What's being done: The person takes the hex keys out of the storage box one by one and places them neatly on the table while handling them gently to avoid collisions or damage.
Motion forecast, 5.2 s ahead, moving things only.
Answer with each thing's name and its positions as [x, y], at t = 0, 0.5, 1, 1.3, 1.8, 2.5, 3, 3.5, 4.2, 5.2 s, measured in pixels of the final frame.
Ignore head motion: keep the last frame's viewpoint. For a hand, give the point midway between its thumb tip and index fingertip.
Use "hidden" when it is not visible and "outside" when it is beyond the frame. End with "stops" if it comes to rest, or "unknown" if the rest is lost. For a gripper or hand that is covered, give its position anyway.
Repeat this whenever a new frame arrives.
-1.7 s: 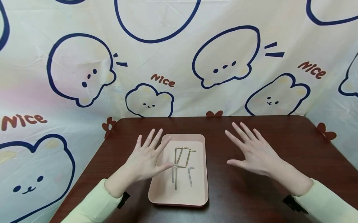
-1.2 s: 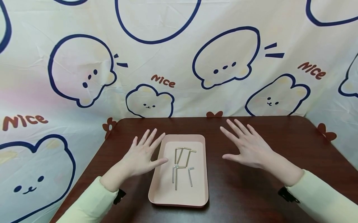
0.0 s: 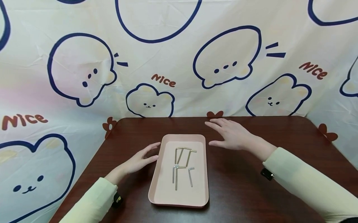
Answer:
left hand: [155, 150] [157, 155] stops
right hand: [204, 133] [195, 133] [190, 134] [187, 133] [181, 135] [175, 142] [171, 148] stops

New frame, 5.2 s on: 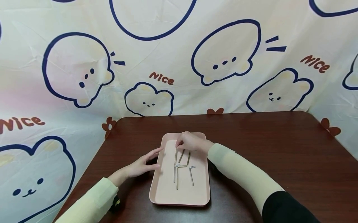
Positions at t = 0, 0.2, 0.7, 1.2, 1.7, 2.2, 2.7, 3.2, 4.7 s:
gold hex key: [176, 155] [176, 154] [178, 148] [184, 139] [194, 136] [204, 132] [211, 138] [218, 147] [218, 151]
right hand: [173, 148] [173, 146] [175, 141] [181, 133] [191, 128] [200, 125] [207, 130] [213, 139] [214, 144]

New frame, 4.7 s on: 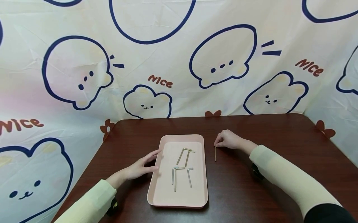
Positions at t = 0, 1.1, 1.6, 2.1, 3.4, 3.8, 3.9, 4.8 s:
right hand: [212, 146] [209, 132] [201, 129] [195, 131] [181, 146] [180, 151] stops

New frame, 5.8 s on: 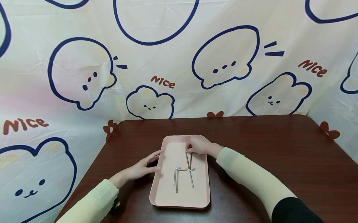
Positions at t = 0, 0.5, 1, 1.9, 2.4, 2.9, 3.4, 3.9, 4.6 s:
gold hex key: [187, 159] [186, 159] [187, 158] [193, 147] [203, 140] [214, 138] [224, 140] [230, 145] [229, 152]
right hand: [183, 152] [184, 152] [183, 151] [189, 139] [200, 131] [211, 130] [221, 132] [227, 136] [225, 144]

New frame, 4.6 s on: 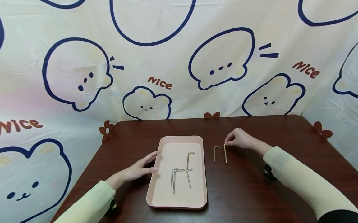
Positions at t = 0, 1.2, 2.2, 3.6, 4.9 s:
right hand: [222, 145] [220, 147] [211, 134] [192, 141] [185, 154]

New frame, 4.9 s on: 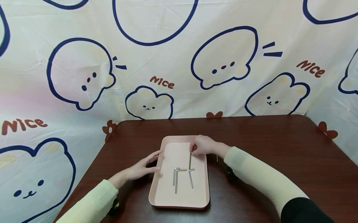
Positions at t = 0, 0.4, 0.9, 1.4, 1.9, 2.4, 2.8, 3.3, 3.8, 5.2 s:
gold hex key: [190, 160] [190, 161] [189, 160] [189, 159] [190, 153] [197, 149] [204, 147] [215, 144] [225, 141] [241, 143]
right hand: [188, 154] [188, 155] [188, 154] [186, 152] [187, 147] [194, 142] [200, 140] [211, 137] [222, 135] [237, 136]

